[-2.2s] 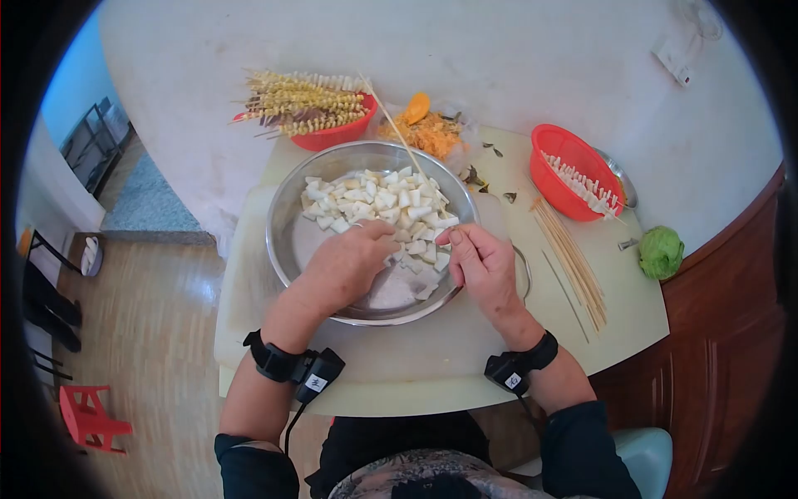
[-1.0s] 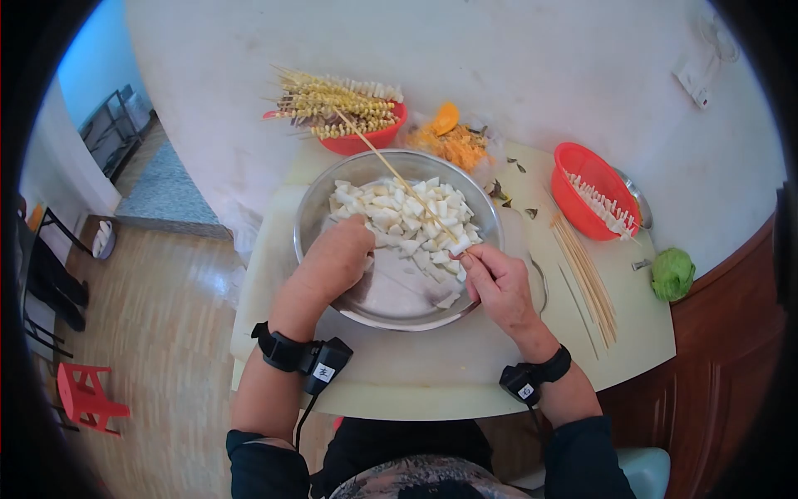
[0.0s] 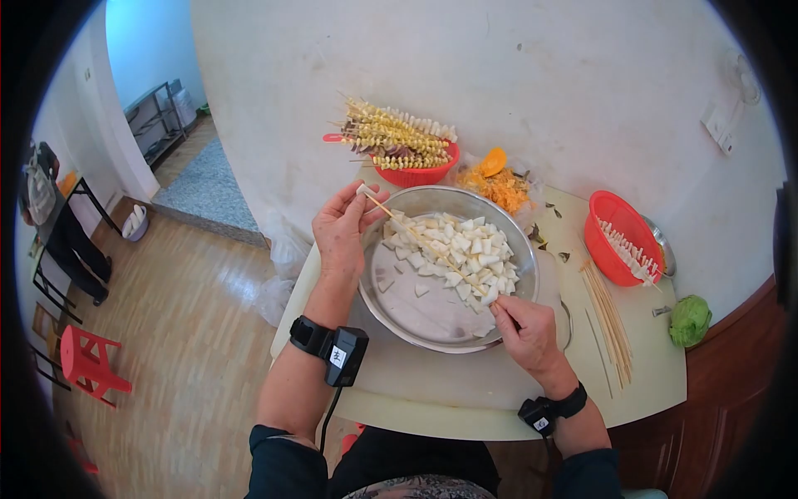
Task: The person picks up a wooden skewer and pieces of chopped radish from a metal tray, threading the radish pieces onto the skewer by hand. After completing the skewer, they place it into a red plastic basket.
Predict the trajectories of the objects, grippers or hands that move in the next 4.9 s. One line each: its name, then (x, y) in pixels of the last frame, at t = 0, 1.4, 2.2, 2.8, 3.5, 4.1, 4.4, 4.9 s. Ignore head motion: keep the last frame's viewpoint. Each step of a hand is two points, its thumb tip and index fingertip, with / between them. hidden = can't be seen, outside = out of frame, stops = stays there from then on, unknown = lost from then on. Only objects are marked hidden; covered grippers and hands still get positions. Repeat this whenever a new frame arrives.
wooden skewer: (431, 248) (438, 245) (451, 248) (458, 230) (443, 229) (429, 253) stops
white radish piece: (363, 190) (408, 212) (488, 286) (495, 282) hidden hidden hidden hidden
left hand: (360, 193)/(362, 181) (398, 212)/(400, 197) (481, 288)/(483, 274) (432, 262)/(439, 247) (390, 272)/(392, 274) (376, 199)/(378, 191) (368, 196)/(368, 189) (364, 195)/(360, 189)

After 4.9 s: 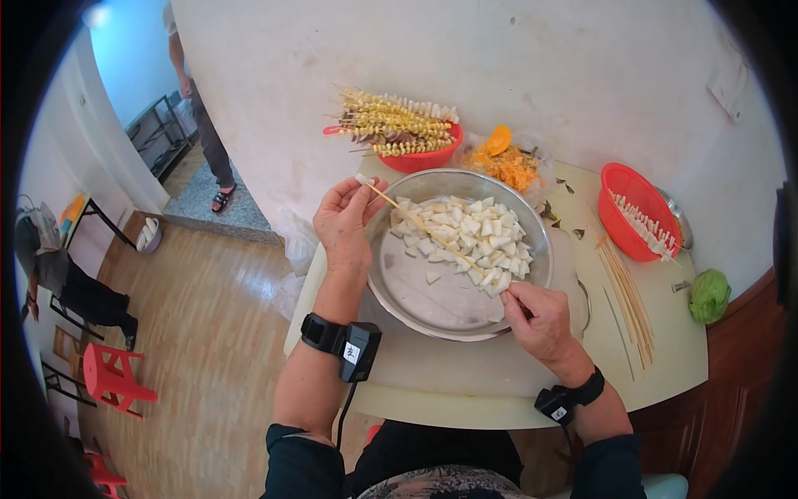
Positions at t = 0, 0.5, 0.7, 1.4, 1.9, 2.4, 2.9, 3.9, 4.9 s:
wooden skewer: (435, 238) (436, 234) (438, 234) (439, 235) (442, 237) (444, 222) (447, 217) (452, 221) (444, 230)
white radish piece: (363, 180) (367, 179) (373, 179) (374, 179) (379, 183) (431, 206) hidden hidden (490, 271)
left hand: (364, 186)/(360, 180) (367, 185)/(363, 174) (371, 186)/(368, 173) (370, 184)/(369, 170) (373, 187)/(376, 176) (422, 214)/(425, 200) (367, 177)/(378, 163) (433, 233)/(436, 226) (429, 220)/(435, 222)

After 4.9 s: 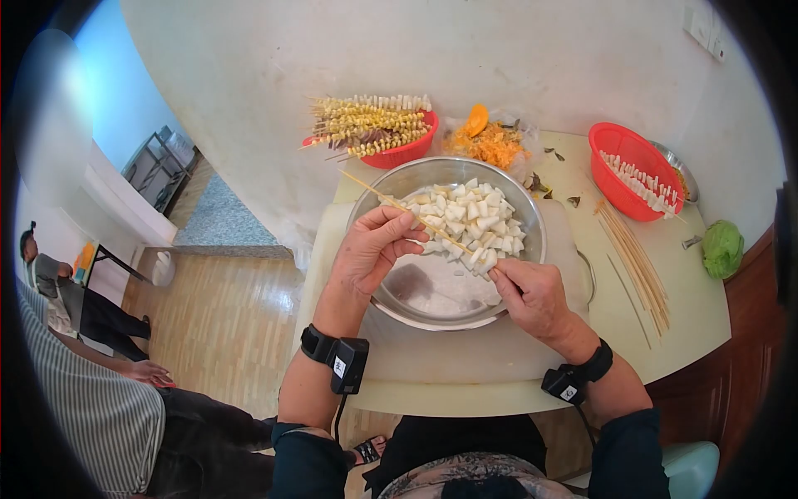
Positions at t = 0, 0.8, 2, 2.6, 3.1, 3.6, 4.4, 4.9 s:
wooden skewer: (418, 221) (414, 223) (406, 234) (421, 209) (418, 205) (419, 207) (407, 227) (408, 225)
white radish piece: hidden hidden hidden hidden hidden (385, 204) (322, 180) (326, 178)
left hand: (403, 214)/(409, 215) (406, 218)/(414, 216) (446, 262)/(450, 253) (415, 260)/(419, 248) (401, 255)/(401, 252) (381, 214)/(383, 201) (320, 186)/(317, 182) (326, 188)/(321, 183)

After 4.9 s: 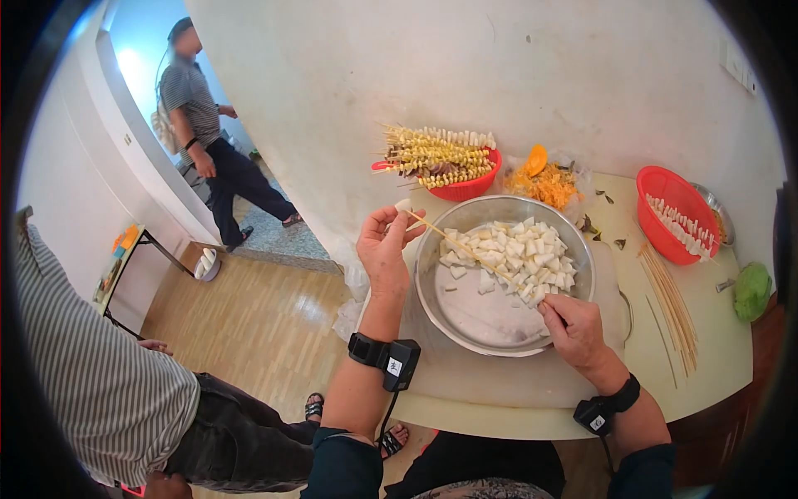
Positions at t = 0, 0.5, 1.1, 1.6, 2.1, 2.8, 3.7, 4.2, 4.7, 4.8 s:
wooden skewer: (475, 256) (476, 257) (474, 256) (475, 257) (475, 257) hidden (487, 247) (497, 255) (501, 240) (497, 241)
white radish piece: (403, 205) (403, 207) (403, 206) (406, 205) (405, 205) (414, 206) (482, 239) (517, 277) hidden hidden
left hand: (402, 214)/(397, 209) (403, 214)/(399, 210) (404, 213)/(399, 208) (403, 213)/(398, 206) (403, 212)/(398, 203) (410, 215)/(406, 206) (471, 247)/(472, 237) (510, 277)/(508, 266) (486, 286)/(491, 273) (485, 298)/(494, 284)

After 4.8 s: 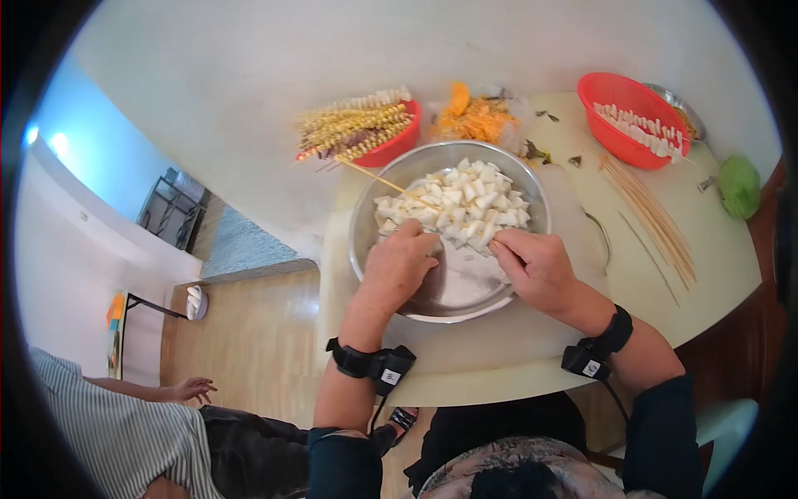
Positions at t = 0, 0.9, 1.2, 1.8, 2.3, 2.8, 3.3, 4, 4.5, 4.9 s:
wooden skewer: (415, 200) (413, 212) (413, 212) (412, 209) (400, 222) (393, 221) (394, 221) (400, 220) (408, 210) (412, 208)
white radish piece: hidden hidden hidden (394, 208) (325, 196) (315, 195) (315, 196) (331, 193) (396, 202) (432, 216)
left hand: (431, 260)/(436, 243) (426, 260)/(433, 247) (428, 260)/(437, 246) (397, 215)/(395, 214) (325, 199)/(322, 187) (316, 202)/(309, 188) (313, 200)/(310, 191) (327, 201)/(323, 188) (387, 205)/(388, 192) (416, 219)/(417, 204)

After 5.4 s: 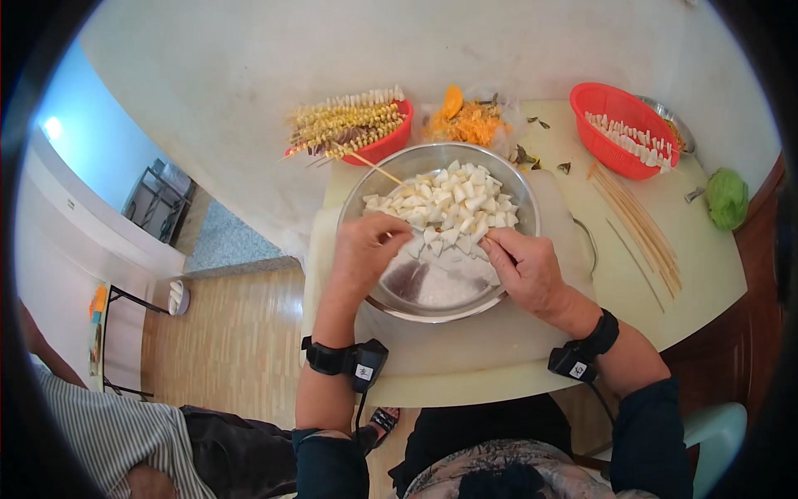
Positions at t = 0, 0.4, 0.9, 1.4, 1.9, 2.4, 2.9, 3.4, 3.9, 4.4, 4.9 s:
wooden skewer: (416, 192) (407, 196) (404, 199) (390, 212) (386, 219) (387, 220) (388, 220) (393, 219) (400, 204) (408, 212) (404, 201)
white radish piece: hidden hidden hidden (334, 198) (309, 186) (311, 187) (313, 188) (323, 187) (410, 206) (424, 217) hidden
left hand: (405, 235)/(405, 224) (413, 260)/(414, 248) (407, 253)/(411, 248) (331, 198)/(333, 192) (306, 194)/(305, 185) (307, 194)/(305, 185) (312, 196)/(307, 185) (319, 195)/(314, 180) (401, 217)/(400, 202) (413, 225)/(413, 212) (384, 232)/(385, 215)
right hand: (487, 246)/(490, 246) (483, 249)/(485, 246) (485, 249)/(487, 246) (484, 259)/(488, 258) (481, 261)/(483, 258) (480, 263)/(485, 264) (481, 264)/(486, 264) (483, 261)/(489, 265) (481, 260)/(488, 264) (480, 260)/(489, 265) (485, 252)/(489, 253)

